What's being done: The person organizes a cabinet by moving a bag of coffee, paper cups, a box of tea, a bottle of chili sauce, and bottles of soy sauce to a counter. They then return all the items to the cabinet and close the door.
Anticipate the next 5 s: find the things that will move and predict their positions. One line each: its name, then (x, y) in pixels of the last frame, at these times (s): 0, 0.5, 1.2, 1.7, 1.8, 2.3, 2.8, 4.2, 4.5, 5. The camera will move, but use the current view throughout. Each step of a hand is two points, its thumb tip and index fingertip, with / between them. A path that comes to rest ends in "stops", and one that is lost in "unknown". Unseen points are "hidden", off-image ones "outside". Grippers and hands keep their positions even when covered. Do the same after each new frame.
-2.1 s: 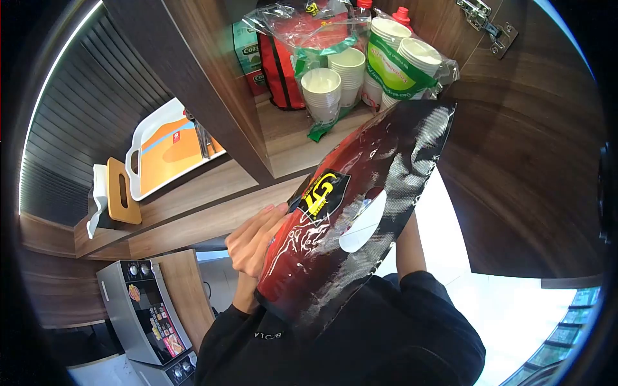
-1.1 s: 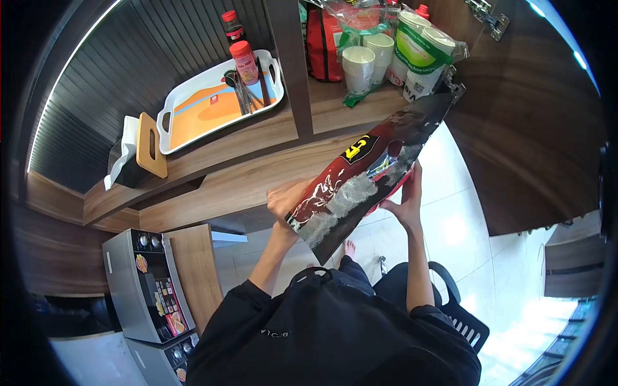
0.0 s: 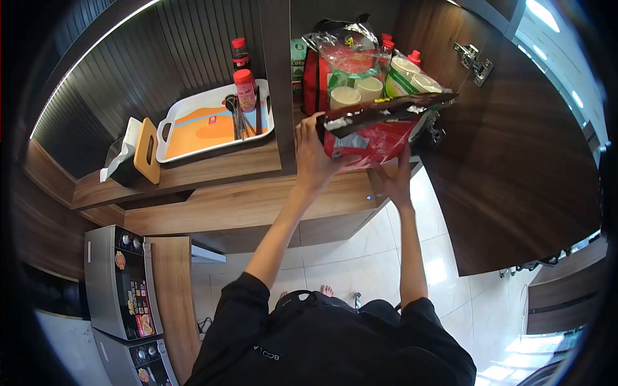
red and black G7 coffee bag: (375, 130) (355, 174) (331, 237) (385, 103) (386, 95) (352, 95) (341, 106) stops
clear plastic bag of short paper cup stacks: (351, 82) (351, 82) (396, 139) (413, 250) (414, 250) (433, 190) (397, 122) (404, 123) stops
dark wooden cabinet door: (512, 169) (512, 169) (512, 169) (512, 169) (512, 169) (512, 169) (512, 169) (512, 169) (519, 175) (513, 184)
left hand: (355, 156)/(321, 113) (312, 203)/(302, 197) (273, 256)/(260, 255) (368, 143)/(339, 127) (370, 121)/(345, 103) (351, 130)/(349, 120) (379, 160)/(372, 148) (350, 217)/(347, 203) (304, 274)/(296, 267) (256, 299)/(251, 297)
right hand: (375, 164)/(403, 137) (403, 97)/(407, 74) (427, 130)/(437, 139) (432, 240)/(439, 249) (437, 244)/(444, 249) (464, 193)/(470, 191) (396, 121)/(426, 103) (401, 230)/(398, 225) (462, 265)/(465, 260) (458, 286)/(467, 271)

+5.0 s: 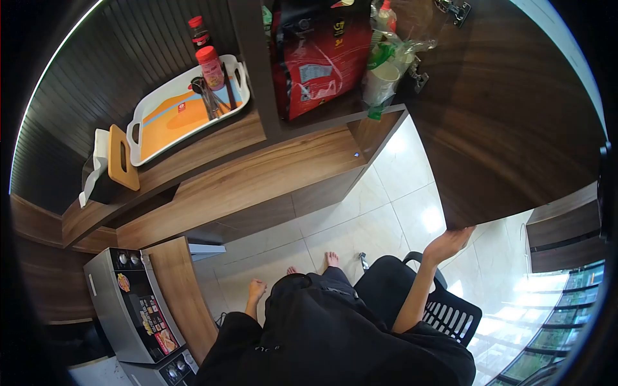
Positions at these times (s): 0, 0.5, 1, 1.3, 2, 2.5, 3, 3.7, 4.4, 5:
dark wooden cabinet door: (512, 121) (435, 85) (389, 103) stops
left hand: (266, 282)/(261, 281) (259, 296)/(253, 296) (262, 289)/(258, 290) (266, 284)/(262, 283) (298, 271)/(291, 272) (307, 273)/(303, 273) (309, 272)/(304, 273) (311, 271)/(307, 271) (314, 260)/(310, 259) (318, 259)/(314, 259)
right hand: (471, 229)/(475, 213) (331, 232)/(347, 215) (376, 241)/(380, 243) outside outside/(488, 380) (514, 356)/(519, 349) (524, 339)/(528, 331) (536, 321)/(540, 310) (544, 306)/(549, 292) (546, 312)/(550, 297)

